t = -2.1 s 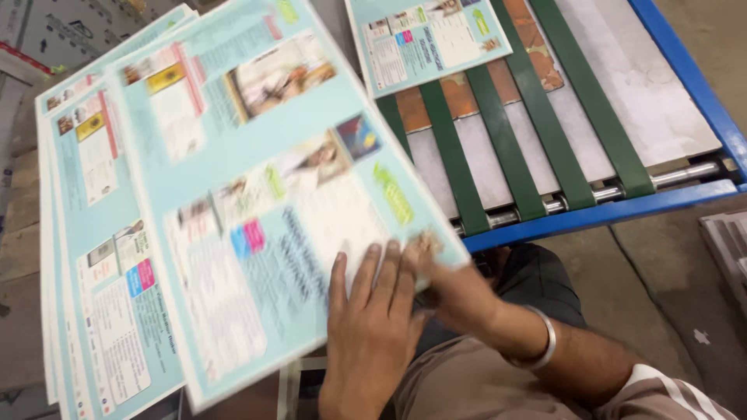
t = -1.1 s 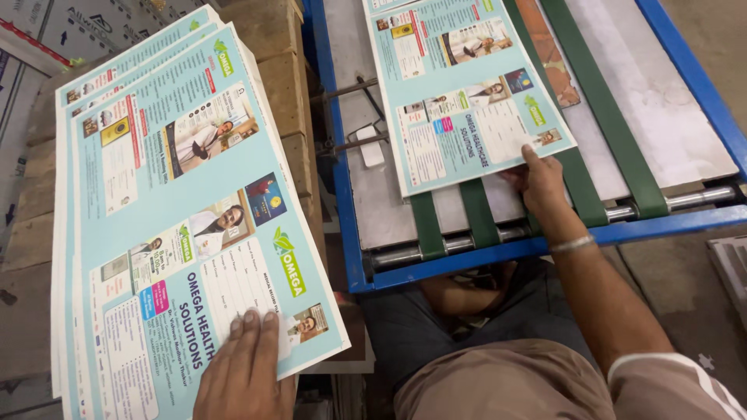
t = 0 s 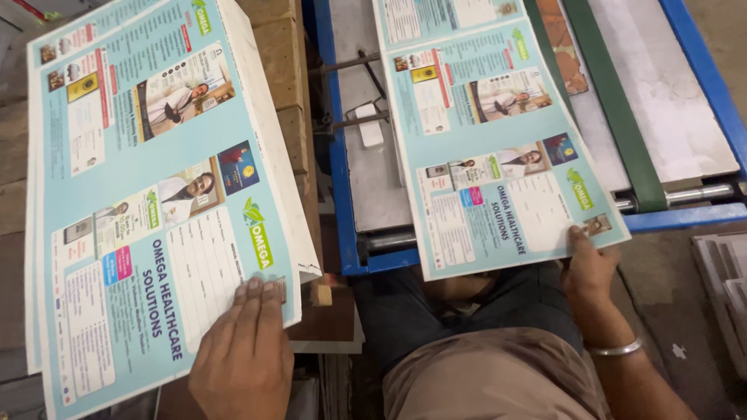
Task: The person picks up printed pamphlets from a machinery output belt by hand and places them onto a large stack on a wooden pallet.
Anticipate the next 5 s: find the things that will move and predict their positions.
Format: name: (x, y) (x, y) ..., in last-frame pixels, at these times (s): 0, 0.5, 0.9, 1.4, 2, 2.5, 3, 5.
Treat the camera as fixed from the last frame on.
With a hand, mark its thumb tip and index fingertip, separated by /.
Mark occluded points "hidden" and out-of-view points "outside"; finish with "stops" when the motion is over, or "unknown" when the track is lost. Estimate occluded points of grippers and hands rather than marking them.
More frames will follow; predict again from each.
light blue printed pamphlet sheet: (490, 146) (480, 79) (441, 21) (441, 21) (441, 21) hidden hidden hidden
light blue printed pamphlet sheet: (152, 181) (168, 179) (120, 192) (330, 117) (482, 126) (468, 31) (468, 31) hidden
light blue printed pamphlet sheet: hidden hidden (228, 236) (228, 236) (164, 180) (162, 190) (325, 151) outside
light blue printed pamphlet sheet: hidden hidden hidden hidden hidden hidden (113, 172) (522, 81)
left hand: (270, 305)/(267, 283) (285, 319)/(279, 289) (178, 336)/(171, 300) (378, 311)/(330, 265) (275, 299)/(258, 266) (249, 321)/(235, 281) (352, 303)/(298, 248) unknown
right hand: (573, 223)/(586, 208) (530, 163)/(528, 158) (479, 206)/(459, 196) (498, 178)/(503, 167) (561, 205)/(571, 196) (515, 160)/(508, 158) (484, 194)/(479, 184) (545, 180)/(543, 181)

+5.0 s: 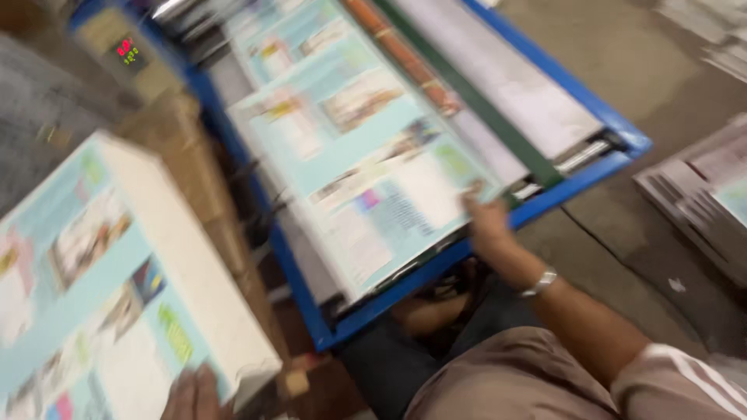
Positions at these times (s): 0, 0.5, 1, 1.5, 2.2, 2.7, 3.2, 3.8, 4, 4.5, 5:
light blue printed pamphlet sheet: (356, 157) (342, 194) (244, 128) (244, 128) (244, 128) hidden hidden hidden hidden hidden hidden
light blue printed pamphlet sheet: (76, 303) (76, 303) (76, 344) (214, 275) (405, 191) (365, 142) (246, 126) (246, 126) (246, 126) (246, 126) hidden
light blue printed pamphlet sheet: hidden hidden hidden (14, 372) (14, 372) (70, 346) (205, 281) (408, 179) (402, 180) (367, 138) (367, 138)
light blue printed pamphlet sheet: hidden hidden hidden hidden hidden hidden (9, 373) (9, 373) (9, 373) (44, 352) (179, 288)
right hand: (464, 195)/(464, 196) (492, 218)/(498, 203) (440, 205)/(433, 206) (383, 278)/(372, 269) (513, 220)/(511, 213) (453, 179)/(447, 178) (383, 305)/(356, 285) (508, 209)/(510, 200) (504, 217)/(505, 207) (450, 192)/(445, 190) (378, 290)/(359, 277)

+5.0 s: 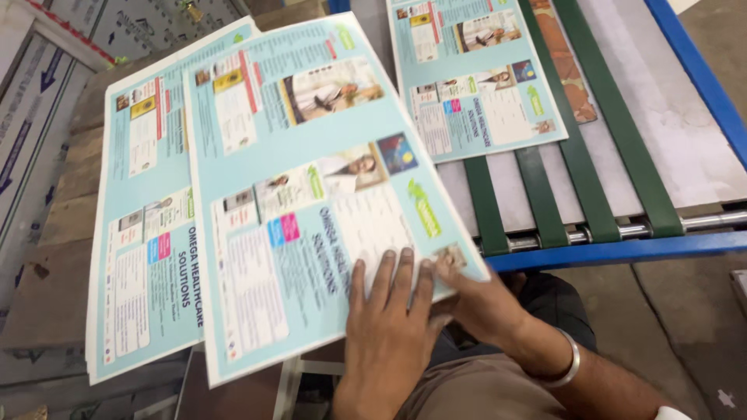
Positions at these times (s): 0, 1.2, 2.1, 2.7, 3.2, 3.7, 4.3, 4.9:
light blue printed pamphlet sheet: (321, 187) (485, 132) (451, 4) (451, 4) (451, 4) hidden hidden hidden
light blue printed pamphlet sheet: (154, 210) (197, 197) (453, 139) (499, 147) (475, 68) stops
light blue printed pamphlet sheet: hidden hidden (197, 192) (197, 192) (176, 203) (346, 164) (510, 185) (485, 111)
light blue printed pamphlet sheet: hidden hidden hidden hidden hidden (160, 211) (202, 191) (208, 201)
left hand: (419, 306)/(404, 264) (297, 318)/(291, 273) (309, 297)/(302, 257) (302, 303)/(299, 270) (238, 299)/(238, 266) (419, 323)/(386, 275) (301, 318)/(279, 273) (286, 321)/(282, 286)
right hand: (447, 268)/(429, 248) (547, 206)/(545, 200) (564, 199)/(569, 194) (589, 226)/(601, 226) (519, 223)/(507, 218) (474, 234)/(466, 227) (602, 263)/(603, 257) (548, 202)/(538, 202)

